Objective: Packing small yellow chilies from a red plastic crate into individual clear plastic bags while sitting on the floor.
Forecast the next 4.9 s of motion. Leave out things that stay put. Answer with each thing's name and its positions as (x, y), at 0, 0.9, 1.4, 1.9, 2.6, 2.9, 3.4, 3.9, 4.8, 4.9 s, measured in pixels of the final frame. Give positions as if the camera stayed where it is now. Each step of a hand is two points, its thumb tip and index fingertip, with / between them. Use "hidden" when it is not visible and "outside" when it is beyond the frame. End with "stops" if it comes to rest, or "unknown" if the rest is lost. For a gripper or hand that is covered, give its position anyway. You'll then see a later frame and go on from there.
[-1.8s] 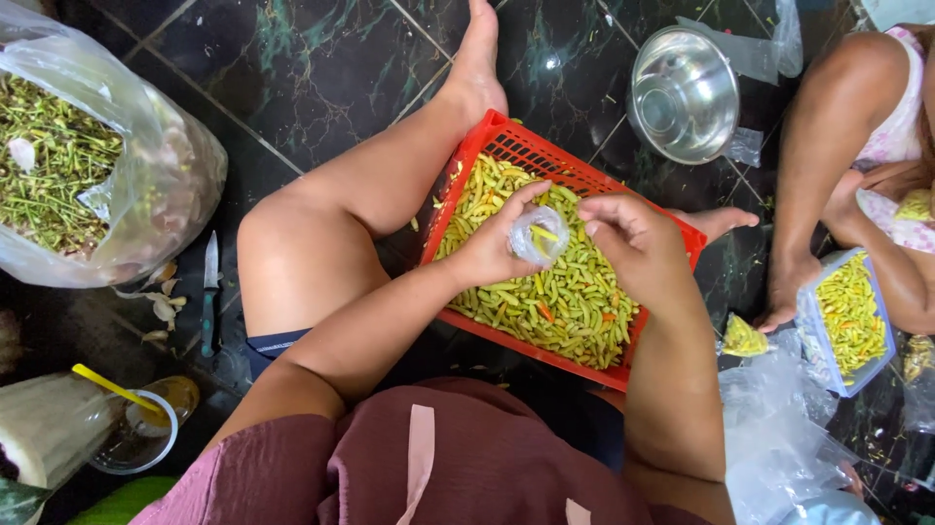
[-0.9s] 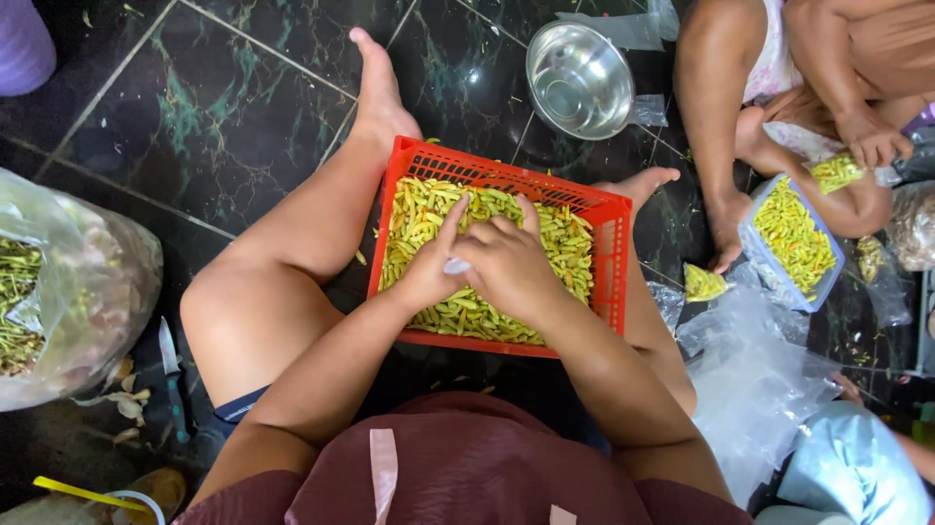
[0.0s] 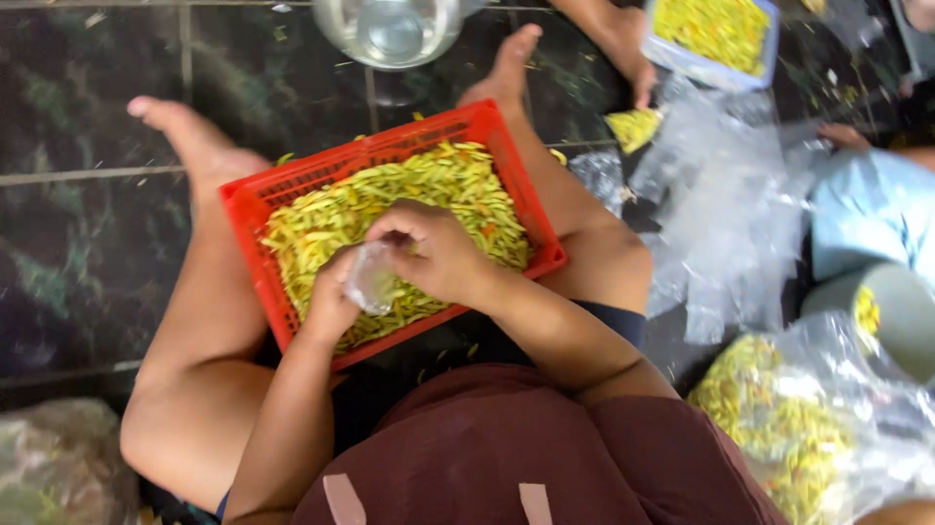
small clear plastic bag: (371, 277) (401, 279) (380, 285) (376, 285) (377, 278) (378, 273) (377, 271) (389, 302) (586, 88) (586, 88)
left hand: (382, 274)/(379, 249) (388, 273)/(384, 272) (346, 265)/(353, 256) (378, 256)/(383, 244) (382, 256)/(383, 251) (387, 272)/(387, 268) (381, 262)/(377, 261) (383, 268)/(401, 261) (415, 297)/(409, 257) (413, 299)/(408, 260)
right hand: (380, 251)/(368, 238) (437, 262)/(431, 258) (366, 258)/(386, 284) (383, 255)/(382, 244) (390, 253)/(394, 253) (393, 256)/(391, 256) (390, 259)/(393, 264) (393, 263)/(398, 269) (647, 207)/(661, 200) (648, 216)/(658, 217)

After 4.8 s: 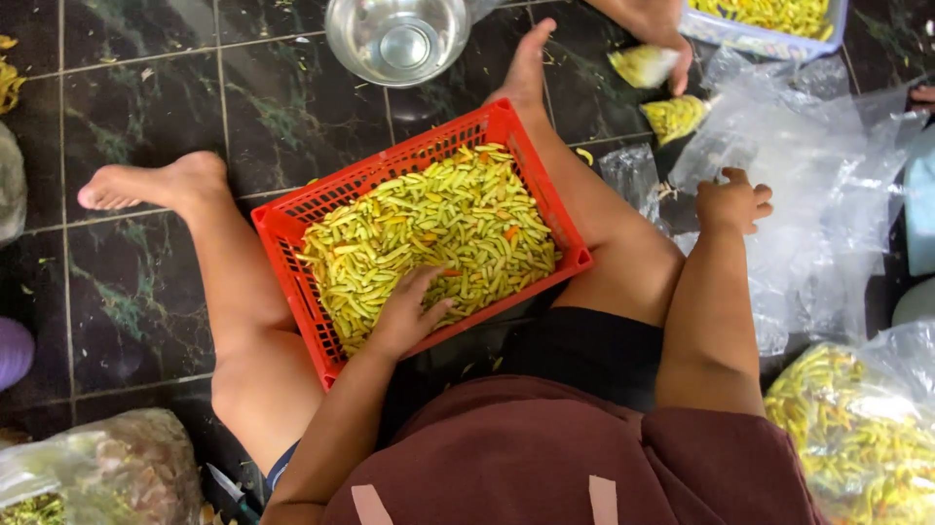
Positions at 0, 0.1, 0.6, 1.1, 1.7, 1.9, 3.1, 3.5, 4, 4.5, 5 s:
small clear plastic bag: hidden hidden (549, 169) (426, 194) (442, 198) (434, 202) (391, 210) (391, 243) (419, 235) (390, 233) (395, 233)
left hand: (451, 301)/(444, 262) (449, 302)/(443, 265) (454, 298)/(433, 249) (408, 255)/(409, 254) (405, 265)/(404, 248) (421, 272)/(416, 245) (424, 264)/(414, 249) (387, 252)/(390, 251) (410, 261)/(409, 249) (416, 261)/(414, 254) (430, 271)/(422, 262)
right hand: (709, 185)/(727, 175) (710, 196)/(725, 195) (533, 209)/(513, 183) (403, 282)/(396, 229) (431, 246)/(426, 229) (434, 240)/(426, 229) (427, 243)/(422, 244) (417, 260)/(416, 256) (427, 249)/(420, 246) (431, 248)/(420, 241) (433, 242)/(421, 241)

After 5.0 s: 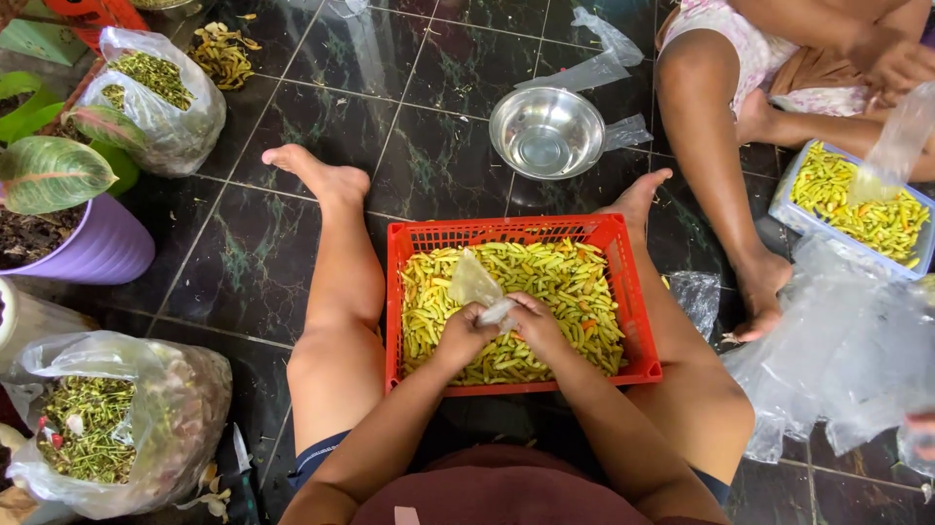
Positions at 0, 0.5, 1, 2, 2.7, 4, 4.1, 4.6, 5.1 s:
small clear plastic bag: (481, 289) (477, 291) (489, 299) (489, 319) (494, 324) (492, 279) (492, 278) (511, 299) (513, 302)
handful of yellow chilies: hidden hidden hidden hidden hidden hidden hidden (582, 272) (529, 282)
left hand: (498, 333)/(494, 322) (471, 311)/(470, 303) (492, 324)/(500, 305) (503, 326)/(487, 286) (505, 329)/(488, 289) (498, 272)/(489, 248) (499, 278)/(489, 250) (519, 307)/(512, 269) (523, 319)/(517, 274)
right hand: (509, 309)/(499, 304) (487, 333)/(473, 326) (504, 324)/(506, 318) (517, 285)/(510, 275) (517, 314)/(539, 286) (515, 310)/(522, 299) (518, 297)/(532, 285) (658, 167)/(650, 192) (541, 273)/(546, 255)

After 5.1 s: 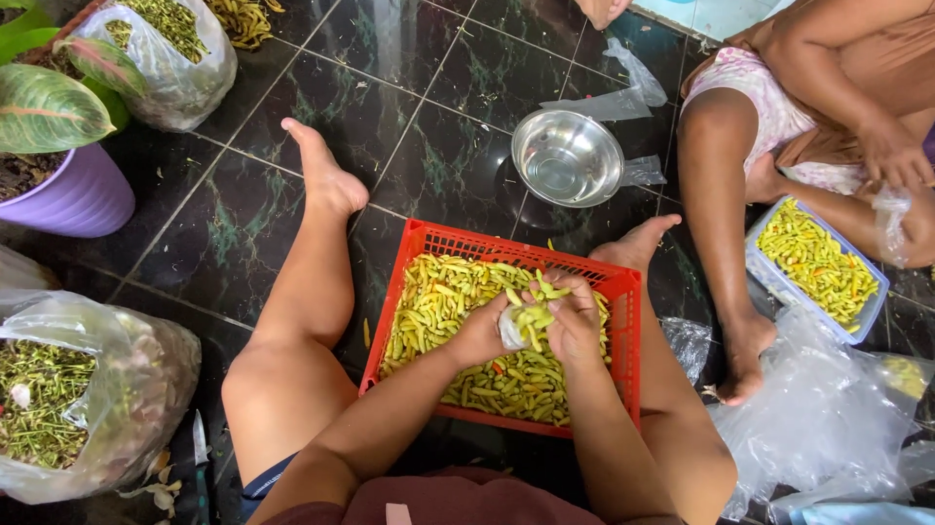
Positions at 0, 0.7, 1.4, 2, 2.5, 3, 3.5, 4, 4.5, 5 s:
small clear plastic bag: (514, 327) (500, 312) (483, 304) (491, 308) (498, 317) (509, 334) (507, 318) (482, 295) (489, 296) (507, 313)
handful of yellow chilies: (536, 311) (500, 310) hidden hidden hidden hidden hidden hidden hidden hidden
handful of yellow chilies: hidden hidden hidden hidden (555, 327) (531, 306) (507, 317) hidden hidden hidden
handful of yellow chilies: hidden hidden hidden hidden hidden hidden hidden hidden (492, 366) (546, 285)
left hand: (523, 346)/(523, 298) (520, 328)/(494, 264) (507, 310)/(473, 261) (511, 319)/(484, 265) (518, 332)/(492, 271) (524, 347)/(508, 281) (519, 337)/(499, 272) (499, 303)/(462, 256) (505, 306)/(474, 255) (516, 329)/(501, 267)
right hand: (550, 303)/(557, 286) (599, 288)/(589, 270) (481, 363)/(506, 331) (483, 376)/(501, 334) (563, 312)/(552, 297) (555, 295)/(553, 277) (554, 302)/(530, 304) (465, 371)/(489, 321) (494, 379)/(491, 356) (556, 285)/(559, 263)

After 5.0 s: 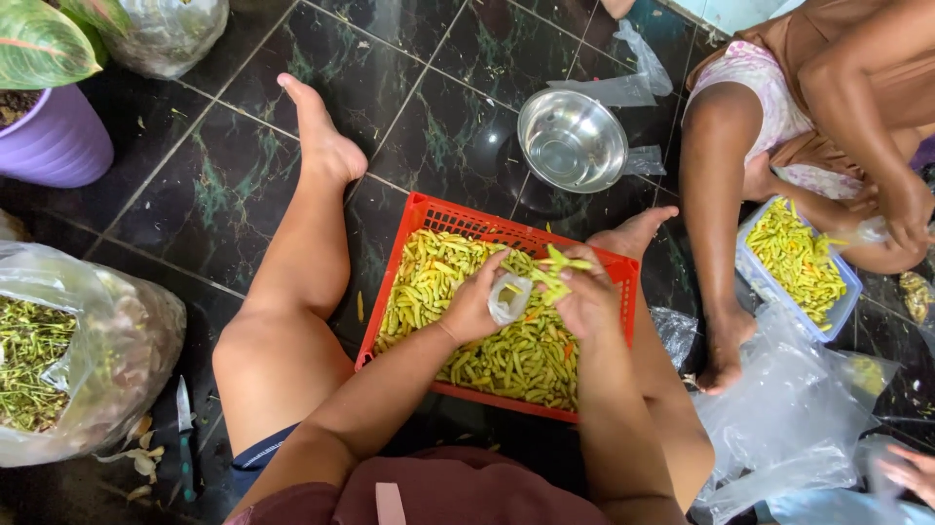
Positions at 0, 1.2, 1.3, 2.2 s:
handful of yellow chilies: (551, 273) (509, 282) (510, 283) hidden
right hand: (560, 274)/(565, 252) (529, 293)/(531, 279) (528, 290)/(526, 276) (527, 293)/(523, 282)

